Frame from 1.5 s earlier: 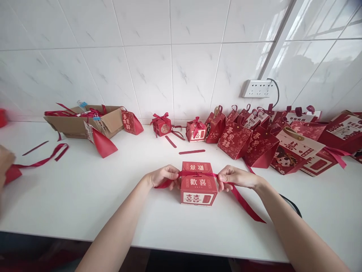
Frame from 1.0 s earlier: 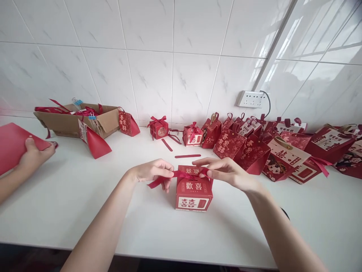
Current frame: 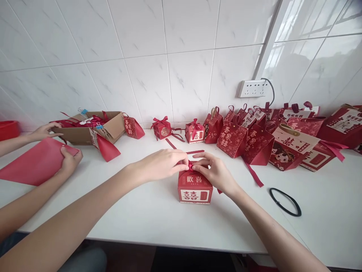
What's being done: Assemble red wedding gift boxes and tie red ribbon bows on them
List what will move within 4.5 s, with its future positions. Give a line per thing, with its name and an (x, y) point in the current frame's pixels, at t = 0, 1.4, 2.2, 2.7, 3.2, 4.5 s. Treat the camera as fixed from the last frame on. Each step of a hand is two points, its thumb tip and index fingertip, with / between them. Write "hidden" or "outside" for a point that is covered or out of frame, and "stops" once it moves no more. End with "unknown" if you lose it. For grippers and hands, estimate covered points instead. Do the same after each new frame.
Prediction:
red satin ribbon: (191, 165) (199, 158) (197, 160) stops
left hand: (187, 166)/(183, 171) (200, 150)/(197, 152) (199, 152)/(197, 154) (197, 158)/(195, 158) (198, 164)/(197, 167) (195, 154)/(197, 165)
right hand: (193, 165)/(193, 161) (202, 158)/(199, 163) (199, 162)/(195, 165) (197, 160)/(194, 162) (199, 161)/(199, 163) (205, 159)/(201, 163)

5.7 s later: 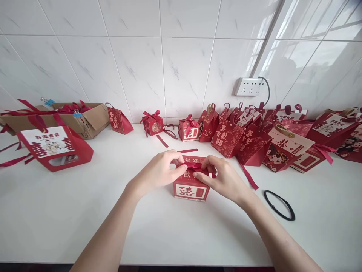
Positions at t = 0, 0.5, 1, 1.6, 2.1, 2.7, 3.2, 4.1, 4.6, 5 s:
red gift box with double-happiness label: (191, 181) (192, 180) (197, 168) (198, 167) (197, 168) (193, 170) (206, 201) (195, 190) stops
red satin ribbon: (193, 167) (191, 166) (196, 154) (197, 152) (195, 153) (193, 156) (213, 188) (199, 177) (202, 183) (202, 183)
left hand: (186, 166)/(182, 171) (185, 170)/(177, 172) (190, 157)/(185, 162) (188, 154)/(186, 161) (186, 154)/(183, 160) (183, 156)/(183, 160) (199, 176)/(189, 177) (193, 165)/(189, 165) (200, 176)/(198, 162) (200, 178)/(198, 163)
right hand: (196, 172)/(205, 174) (199, 170)/(204, 174) (202, 155)/(204, 161) (205, 153)/(204, 159) (208, 153)/(207, 160) (209, 156)/(203, 159) (207, 155)/(208, 166) (202, 158)/(207, 165) (218, 186)/(225, 195) (225, 215)/(223, 222)

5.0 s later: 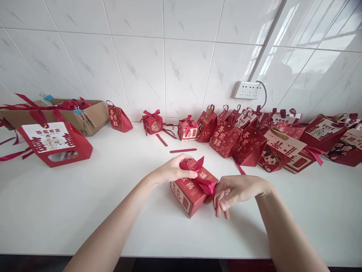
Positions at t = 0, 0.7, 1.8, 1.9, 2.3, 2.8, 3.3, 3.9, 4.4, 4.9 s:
red gift box with double-happiness label: (193, 189) (193, 191) (192, 195) (191, 194) (192, 194) (189, 176) stops
red satin ribbon: (200, 181) (199, 178) (196, 180) (196, 178) (197, 179) (191, 158) (189, 159) stops
left hand: (199, 175)/(197, 162) (200, 178)/(196, 165) (197, 182)/(195, 169) (197, 182)/(195, 168) (198, 179)/(194, 167) (188, 150)/(178, 151) (183, 156)/(178, 160) (182, 154)/(175, 156) (181, 159)/(177, 159) (181, 159)/(173, 158)
right hand: (221, 210)/(219, 217) (220, 162)/(233, 172) (205, 154)/(205, 168) (200, 157)/(202, 170) (213, 150)/(216, 161) (202, 159)/(213, 173) (203, 161)/(213, 171) (204, 161)/(212, 172) (203, 166)/(209, 175) (206, 164)/(211, 172)

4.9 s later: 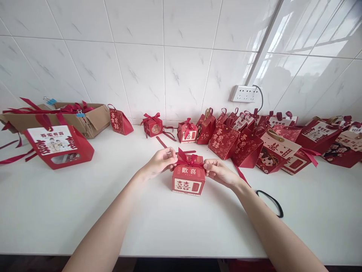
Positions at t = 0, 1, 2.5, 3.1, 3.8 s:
red gift box with double-happiness label: (188, 176) (181, 183) (184, 157) (183, 157) (182, 154)
red satin ribbon: (187, 161) (185, 173) (187, 161) (185, 160) (184, 157)
left hand: (180, 159)/(173, 159) (169, 148)/(169, 148) (187, 157)/(175, 143) (184, 156)/(174, 145) (185, 153)/(173, 146)
right hand: (204, 165)/(210, 172) (210, 154)/(206, 158) (196, 169)/(197, 148) (193, 170)/(198, 178) (190, 184)/(193, 189)

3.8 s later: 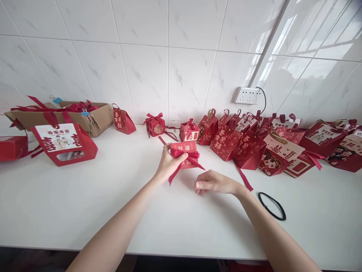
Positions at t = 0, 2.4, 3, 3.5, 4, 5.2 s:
red gift box with double-happiness label: (184, 155) (191, 162) stops
red satin ribbon: (186, 157) (192, 163) (193, 162) stops
left hand: (187, 154)/(176, 146) (193, 161)/(181, 149) stops
right hand: (192, 184)/(195, 190) (201, 161)/(210, 172) (203, 157)/(208, 166) (204, 157)/(208, 166) (203, 156)/(209, 164) (209, 151)/(209, 161)

